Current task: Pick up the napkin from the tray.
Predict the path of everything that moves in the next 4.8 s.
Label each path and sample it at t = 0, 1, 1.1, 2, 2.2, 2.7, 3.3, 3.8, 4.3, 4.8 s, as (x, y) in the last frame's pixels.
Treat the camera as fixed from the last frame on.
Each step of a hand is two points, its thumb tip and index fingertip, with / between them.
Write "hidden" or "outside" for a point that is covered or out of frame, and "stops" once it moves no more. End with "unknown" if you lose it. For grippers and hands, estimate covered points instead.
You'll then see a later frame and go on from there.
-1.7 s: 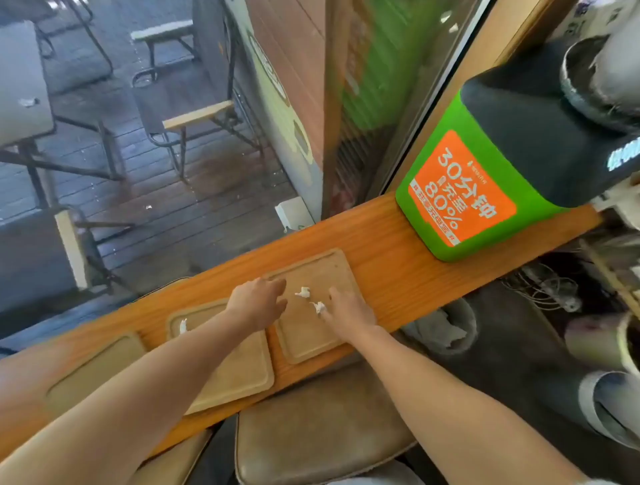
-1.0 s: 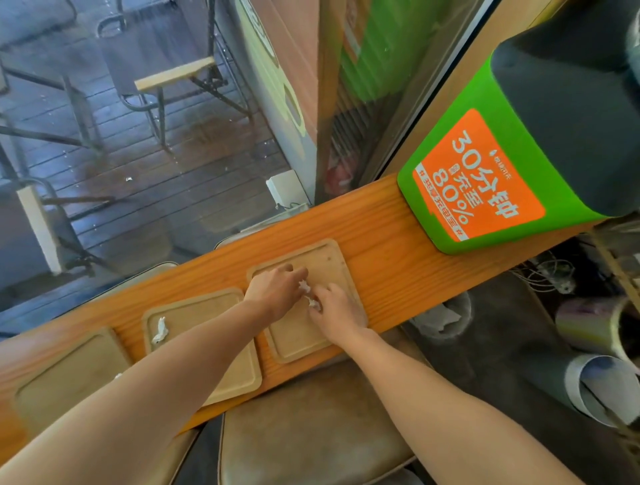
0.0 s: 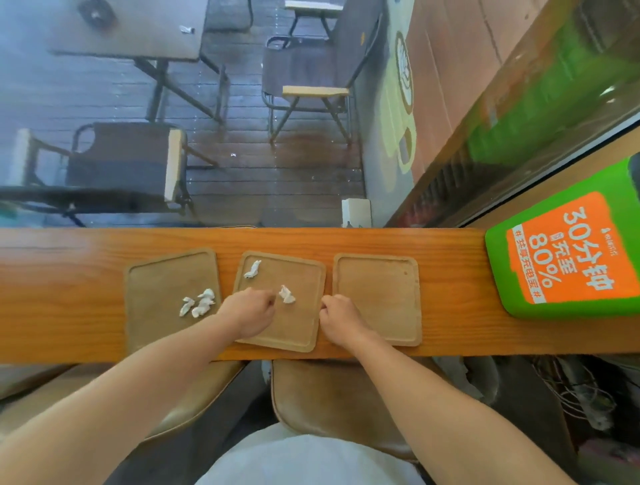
left hand: (272, 301)/(269, 310) (261, 310)/(251, 302) (257, 308)/(250, 306) (217, 318)/(217, 334) (204, 321)/(207, 336) (186, 306)/(175, 305) (181, 318)/(180, 319) (177, 320)/(163, 338) (168, 315)/(167, 317) (202, 316)/(191, 302)
right hand: (325, 307)/(323, 317) (288, 300)/(282, 292) (289, 302)/(285, 300) (278, 304)/(278, 307) (268, 305)/(267, 302) (249, 287)/(246, 276) (251, 295)/(259, 300) (254, 297)/(249, 299) (216, 294)/(224, 309) (211, 302)/(196, 286)

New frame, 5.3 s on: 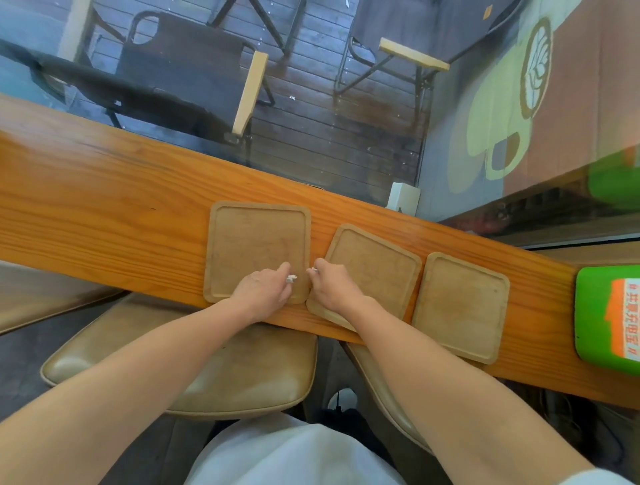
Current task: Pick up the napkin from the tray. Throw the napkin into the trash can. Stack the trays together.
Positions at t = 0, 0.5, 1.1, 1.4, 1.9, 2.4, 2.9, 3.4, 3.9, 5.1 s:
left hand: (291, 280)/(285, 281) (312, 292)/(301, 302) outside outside outside (542, 422)/(528, 415) (485, 405)/(488, 384) (547, 417)/(543, 410) outside (461, 333)/(449, 327)
right hand: (310, 267)/(316, 280) (369, 299)/(368, 316) outside outside outside (542, 452)/(544, 453) (493, 414)/(490, 409) (568, 459)/(555, 456) outside (547, 357)/(543, 349)

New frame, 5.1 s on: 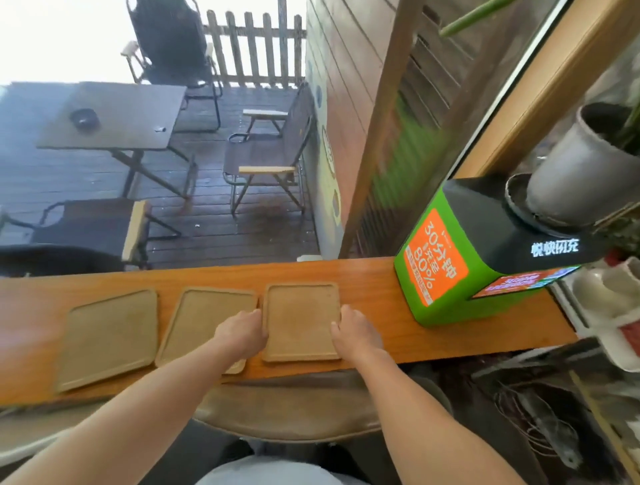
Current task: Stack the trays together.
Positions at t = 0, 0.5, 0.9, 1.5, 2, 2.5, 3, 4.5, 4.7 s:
light wooden tray with a dark speck: (301, 321) (301, 321) (301, 321) (307, 329) (293, 325) (232, 324) (223, 334) (232, 337) (232, 335)
square wooden tray: (205, 328) (205, 328) (205, 328) (205, 328) (205, 328) (205, 328) hidden (206, 380) (203, 376)
left hand: (263, 326)/(258, 327) (271, 333)/(265, 334) (278, 335)/(265, 329) (282, 327)/(261, 340) (258, 315)/(252, 332) (173, 308)/(178, 331) (169, 321)/(166, 338) (187, 311)/(174, 325) (179, 306)/(183, 329)
right hand: (334, 318)/(340, 316) (346, 311)/(350, 313) (338, 332)/(346, 327) (338, 324)/(350, 332) (332, 320)/(333, 334) (257, 313)/(268, 325) (244, 335)/(248, 344) (244, 324)/(263, 343) (251, 320)/(269, 339)

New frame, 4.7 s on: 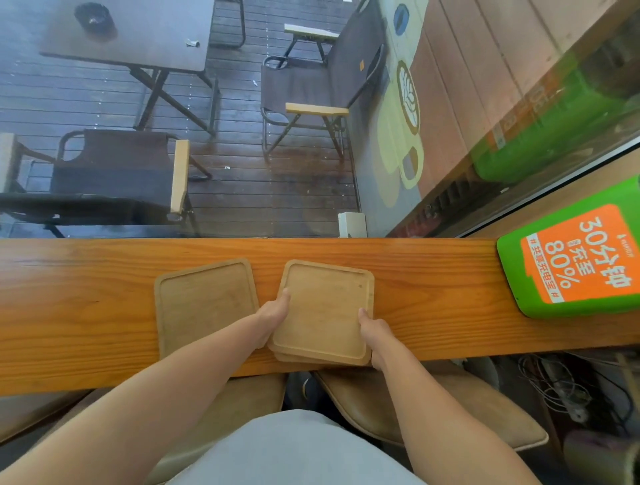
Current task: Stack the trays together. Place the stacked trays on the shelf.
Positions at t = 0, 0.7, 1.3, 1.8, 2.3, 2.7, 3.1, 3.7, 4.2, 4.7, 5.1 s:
light wooden tray with a dark speck: (323, 312) (222, 303) (207, 312) (207, 313) (215, 315) (250, 297) (395, 339) outside outside outside outside
square wooden tray: (312, 360) hidden hidden hidden (229, 366) (255, 354) (381, 403) outside outside outside outside
darker square wooden tray: (206, 308) (206, 308) (206, 308) (210, 320) (240, 366) (273, 356) (401, 410) outside outside outside outside
left hand: (286, 287)/(280, 307) (172, 297)/(165, 306) (160, 313)/(158, 330) (167, 301)/(155, 327) (167, 303)/(170, 327) (206, 275)/(202, 285) (364, 309)/(346, 314) outside outside outside outside
right hand: (364, 307)/(373, 324) (263, 297)/(272, 293) (251, 299)/(256, 300) (229, 293)/(263, 300) (235, 292)/(264, 303) (279, 285)/(299, 291) (451, 347)/(441, 342) outside outside outside outside

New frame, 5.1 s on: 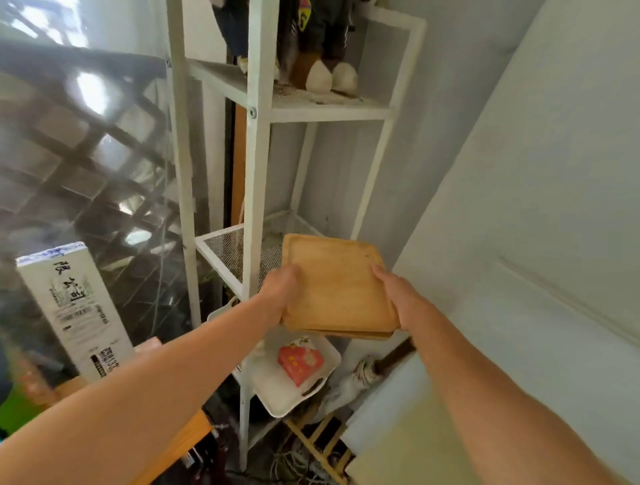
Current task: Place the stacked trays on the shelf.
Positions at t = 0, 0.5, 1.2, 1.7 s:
light wooden tray with a dark speck: (335, 284) (303, 249) (286, 246) (286, 248)
square wooden tray: (338, 334) (320, 281) hidden hidden
darker square wooden tray: (355, 337) (330, 277) hidden hidden
left hand: (296, 265)/(292, 275) (271, 252)/(267, 262) (255, 250)/(245, 256) (264, 259)/(249, 257)
right hand: (370, 263)/(369, 282) (314, 222)/(317, 240) (303, 227)/(306, 231) (316, 242)/(313, 243)

